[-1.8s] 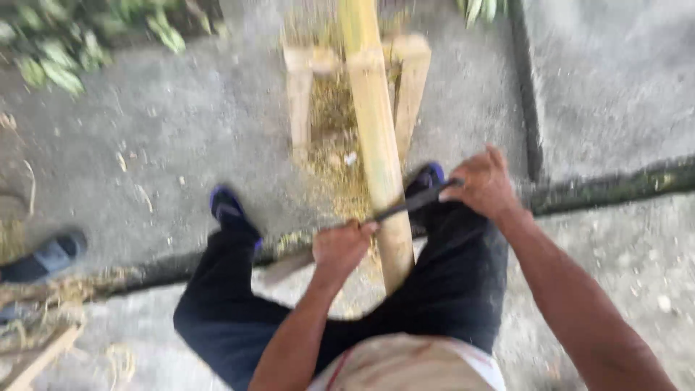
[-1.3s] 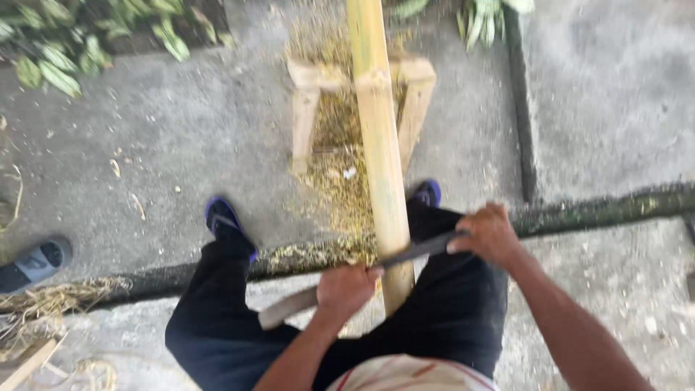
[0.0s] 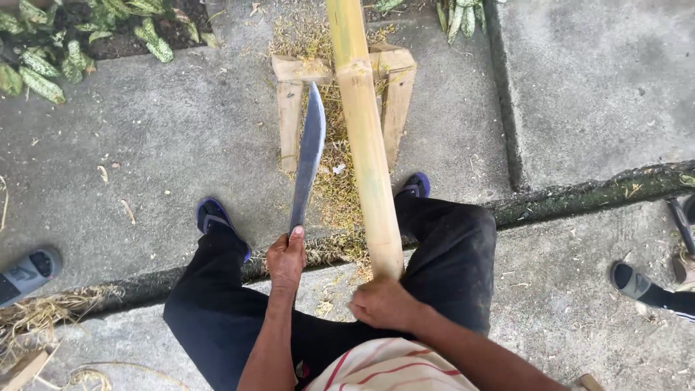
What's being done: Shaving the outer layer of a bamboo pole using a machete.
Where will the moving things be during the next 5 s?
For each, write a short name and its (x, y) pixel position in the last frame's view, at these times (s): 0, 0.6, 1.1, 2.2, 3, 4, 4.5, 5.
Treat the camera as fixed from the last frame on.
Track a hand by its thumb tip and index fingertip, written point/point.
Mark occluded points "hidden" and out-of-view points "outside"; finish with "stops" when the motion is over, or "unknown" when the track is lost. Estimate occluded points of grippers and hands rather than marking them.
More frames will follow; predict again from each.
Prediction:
machete with wooden handle: (303, 193) (301, 206) (294, 184) (289, 191) (325, 156) (312, 183) (308, 167) (311, 181)
long bamboo pole: (354, 72) (364, 76) (362, 83) (355, 87) (344, 87) (334, 111) stops
left hand: (299, 225)/(303, 247) (301, 238)/(304, 257) (300, 213)/(304, 230) (308, 205)/(315, 208) (327, 193)/(330, 190) (276, 198)/(263, 187) (268, 173)/(254, 174) (272, 179)/(254, 186)
right hand: (359, 306)/(366, 306) (364, 197)/(378, 160) (357, 144)/(393, 117) (361, 187)/(387, 165) (365, 169)/(389, 139) (409, 157)/(399, 139) (406, 136)/(398, 130) (407, 148)/(399, 139)

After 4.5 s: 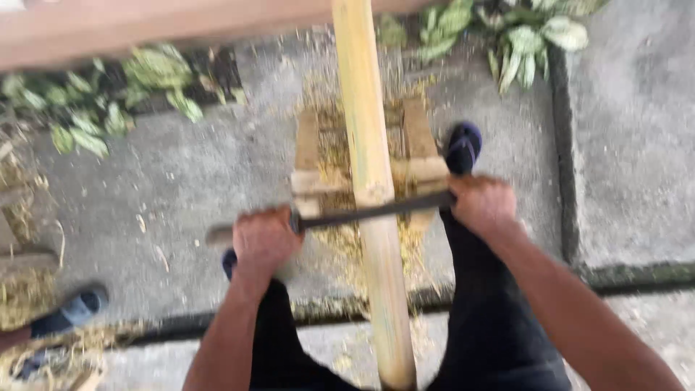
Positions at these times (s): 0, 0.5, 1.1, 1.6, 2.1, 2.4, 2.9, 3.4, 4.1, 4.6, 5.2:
machete with wooden handle: (342, 217) (344, 235) (346, 209) (343, 209) (351, 229) (355, 225) (355, 205) (351, 204) (344, 211) (345, 197) (339, 192)
left hand: (299, 221)/(285, 222) (303, 229)/(285, 237) (298, 209)/(286, 220) (300, 212)/(292, 219) (305, 224)/(291, 237) (308, 224)/(299, 234) (314, 219)/(303, 218) (313, 221)/(302, 226) (301, 224)/(289, 219) (330, 202)/(310, 206) (328, 196)/(307, 191)
right hand: (458, 185)/(450, 177) (457, 201)/(450, 190) (460, 178)/(457, 173) (459, 194)/(454, 160) (463, 189)/(462, 169) (473, 182)/(460, 158) (459, 148)/(456, 133) (463, 158)/(454, 146) (448, 176)/(445, 154) (436, 185)/(442, 163) (427, 171)/(428, 153)

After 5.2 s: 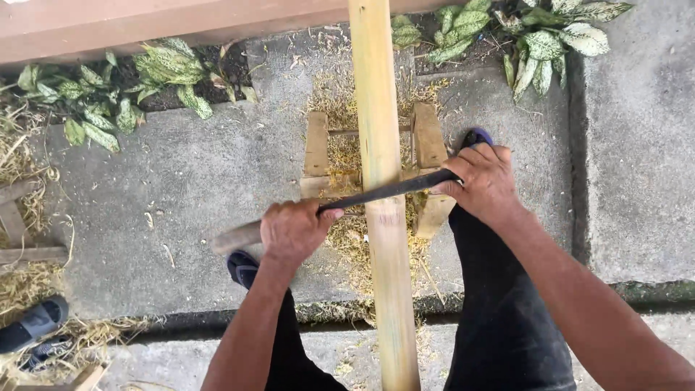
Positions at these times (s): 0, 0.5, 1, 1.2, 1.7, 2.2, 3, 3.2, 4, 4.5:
machete with wooden handle: (347, 202) (349, 193) (345, 191) (349, 201) (351, 219) (356, 216) (369, 205) (373, 213) (359, 205) (352, 186)
long bamboo pole: (384, 202) (384, 202) (384, 202) (384, 202) (384, 202) (384, 202) (378, 210) (380, 211) (377, 212) (380, 218)
left hand: (336, 205)/(316, 200) (340, 207)/(313, 212) (341, 204)/(316, 218) (339, 216)/(315, 227) (339, 230)/(324, 244) (351, 238)/(342, 238) (351, 210)/(338, 216) (353, 213)/(338, 214) (349, 210)/(331, 220) (345, 203)/(333, 216)
right hand: (434, 185)/(436, 167) (434, 185)/(439, 164) (437, 183)/(441, 163) (437, 192)/(443, 174) (422, 179)/(421, 165) (424, 194)/(413, 162) (372, 320)/(398, 278) (371, 320)/(398, 278) (366, 319)/(404, 277) (370, 324)/(404, 282)

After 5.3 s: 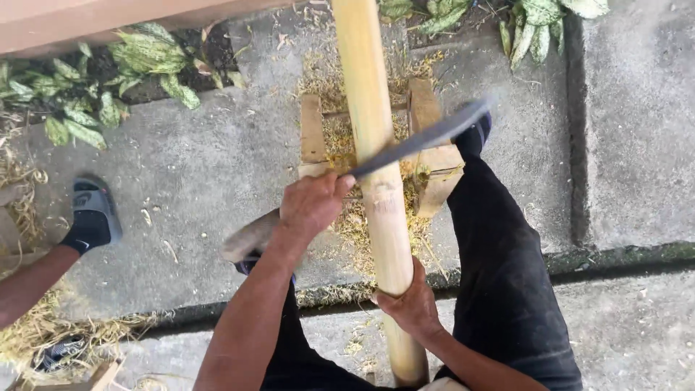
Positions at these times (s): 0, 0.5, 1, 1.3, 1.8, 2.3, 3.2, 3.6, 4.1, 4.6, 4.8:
machete with wooden handle: (364, 168) (354, 149) (345, 138) (349, 145) (366, 180) (352, 147) (363, 159) (369, 188) (378, 185) (357, 153) (362, 181)
left hand: (350, 181)/(333, 193) (343, 180)/(336, 193) (334, 172)/(328, 186) (339, 180)/(329, 191) (341, 190)/(325, 199) (341, 186)/(334, 199) (344, 187)/(334, 198) (343, 197)/(331, 206) (354, 198)/(347, 209) (345, 176)/(330, 190) (348, 190)/(333, 200)

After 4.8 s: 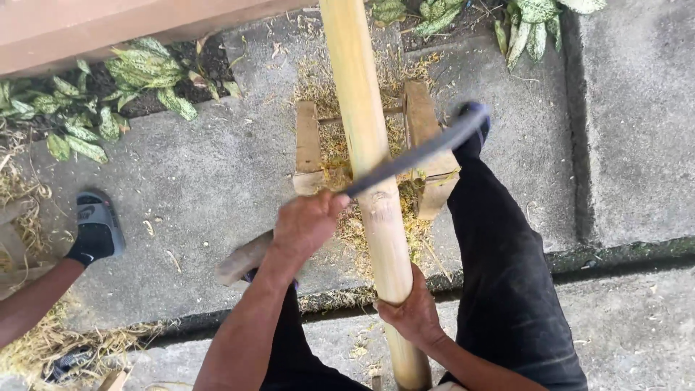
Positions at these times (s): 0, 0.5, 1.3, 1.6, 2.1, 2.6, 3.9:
machete with wooden handle: (359, 186) (360, 196) (359, 195) (354, 197) (350, 200) (353, 187) (346, 215)
long bamboo pole: (377, 195) (374, 193) (364, 182) stops
left hand: (345, 195)/(330, 205) (343, 200)/(327, 207) (333, 212)/(330, 209) (330, 210)/(335, 198) (293, 203)/(287, 202) (303, 204)/(301, 202) (284, 202)/(283, 205)
right hand: (377, 303)/(405, 259) (375, 298)/(407, 257) (434, 210)/(434, 163) (444, 169)/(436, 139) (478, 179)/(460, 156) (465, 142)/(456, 134) (472, 204)/(458, 187)

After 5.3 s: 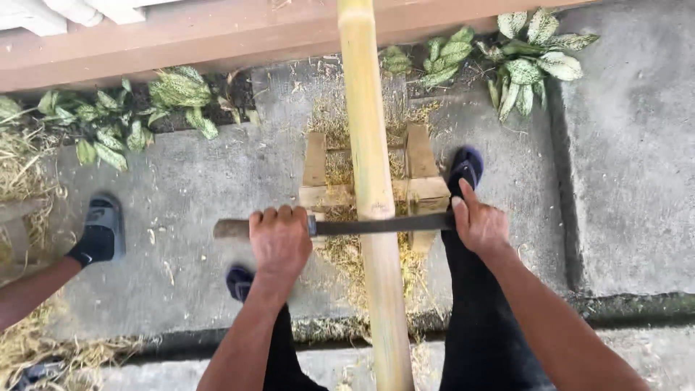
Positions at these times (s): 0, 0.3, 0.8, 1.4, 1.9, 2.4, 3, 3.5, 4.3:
machete with wooden handle: (345, 227) (348, 226) (348, 213) (348, 206) (346, 206) (320, 179) (305, 258) (319, 239) (274, 255)
left hand: (292, 211)/(294, 209) (293, 228)/(296, 223) (293, 211)/(294, 212) (298, 215)/(298, 210) (294, 213)/(298, 205) (297, 245)/(291, 234) (330, 287)/(332, 291) (337, 262)/(341, 271) (287, 274)/(291, 276)
right hand: (457, 201)/(467, 181) (461, 186)/(470, 164) (464, 176)/(472, 148) (465, 165)/(475, 143) (473, 174)/(478, 154) (443, 116)/(479, 60) (402, 230)/(402, 198) (396, 323)/(380, 299) (371, 308)/(406, 271)

